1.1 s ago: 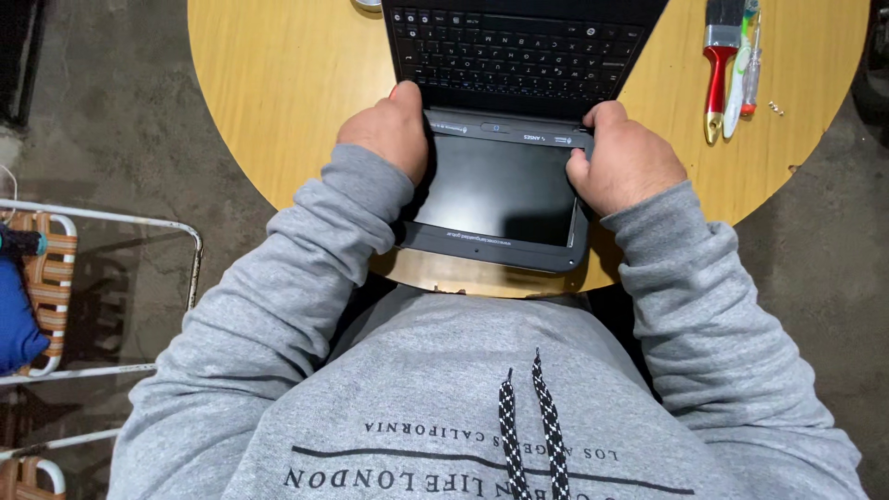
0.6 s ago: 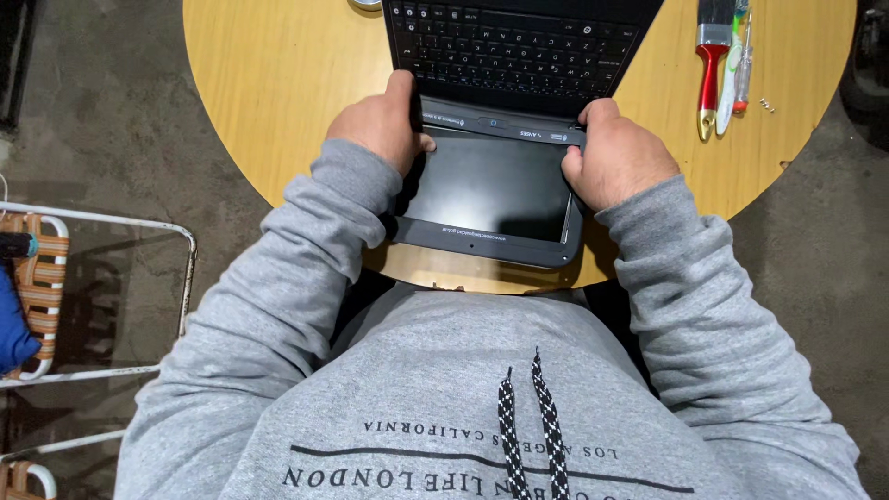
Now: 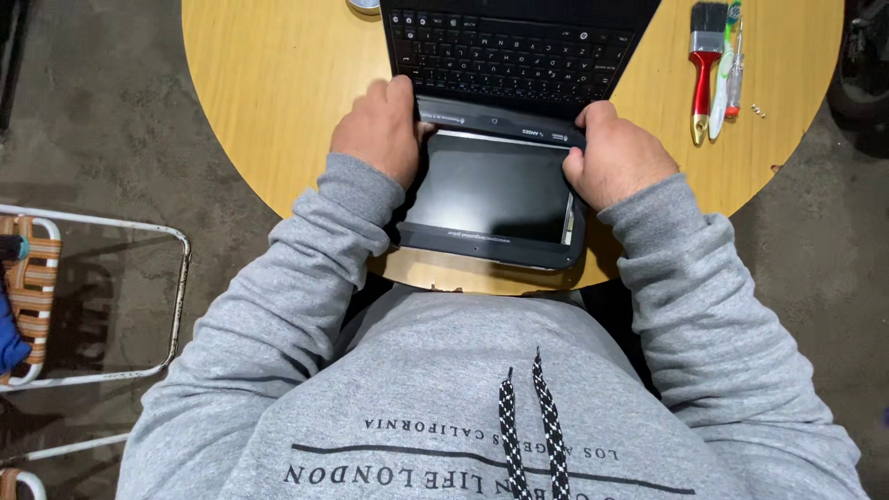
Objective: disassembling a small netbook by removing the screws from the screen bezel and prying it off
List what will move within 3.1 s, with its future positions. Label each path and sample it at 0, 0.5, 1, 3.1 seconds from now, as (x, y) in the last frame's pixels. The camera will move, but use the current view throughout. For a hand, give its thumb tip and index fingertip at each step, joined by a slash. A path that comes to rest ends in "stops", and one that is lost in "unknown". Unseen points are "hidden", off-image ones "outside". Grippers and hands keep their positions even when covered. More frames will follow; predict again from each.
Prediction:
left hand: (422, 122)/(401, 107) (431, 137)/(411, 101) (434, 141)/(414, 106) (389, 211)/(394, 208)

